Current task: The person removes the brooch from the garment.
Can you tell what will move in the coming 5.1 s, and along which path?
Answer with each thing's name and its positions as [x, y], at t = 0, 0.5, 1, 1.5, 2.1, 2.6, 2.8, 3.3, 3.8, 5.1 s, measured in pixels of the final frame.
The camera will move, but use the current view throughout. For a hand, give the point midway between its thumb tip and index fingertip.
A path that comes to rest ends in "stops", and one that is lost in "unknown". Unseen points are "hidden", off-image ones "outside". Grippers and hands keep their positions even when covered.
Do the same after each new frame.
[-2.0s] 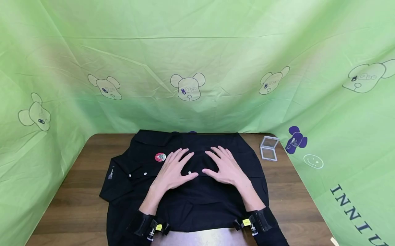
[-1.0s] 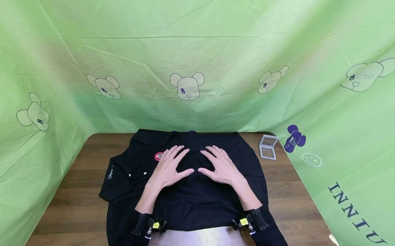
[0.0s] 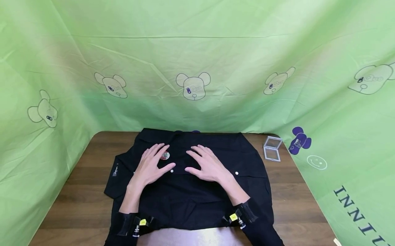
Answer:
left hand: [174, 156] [165, 153] [162, 154] [161, 155] [160, 155] [160, 155] [159, 156] [159, 151] [161, 151] [163, 151]
right hand: [190, 161] [180, 160] [172, 157] [166, 157] [164, 157] [165, 156] [165, 156] [164, 152] stops

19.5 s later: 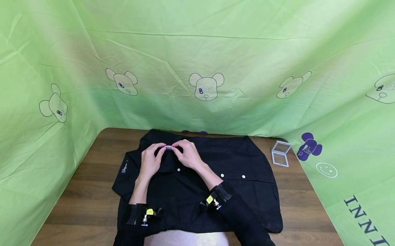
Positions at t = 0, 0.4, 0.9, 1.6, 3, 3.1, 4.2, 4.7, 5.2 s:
round red badge brooch: [169, 148] [169, 147] [169, 147] [169, 147] [190, 147] [193, 147] [208, 150] [212, 150] [217, 149]
left hand: [168, 147] [168, 150] [170, 153] [169, 152] [169, 153] [172, 152] [200, 154] [202, 152] unknown
right hand: [174, 148] [175, 147] [175, 147] [175, 148] [196, 148] [200, 149] [216, 152] [220, 152] [225, 151]

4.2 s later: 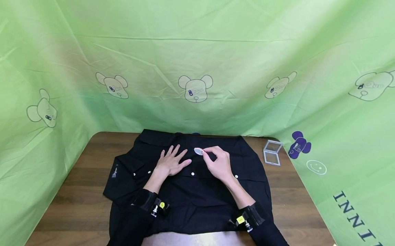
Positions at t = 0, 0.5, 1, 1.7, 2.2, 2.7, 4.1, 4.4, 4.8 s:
round red badge brooch: [199, 151] [203, 151] [208, 150] [210, 148] [202, 147] [196, 150] [195, 149] [195, 149] [198, 150]
right hand: [207, 152] [211, 152] [216, 151] [219, 150] [211, 148] [204, 151] stops

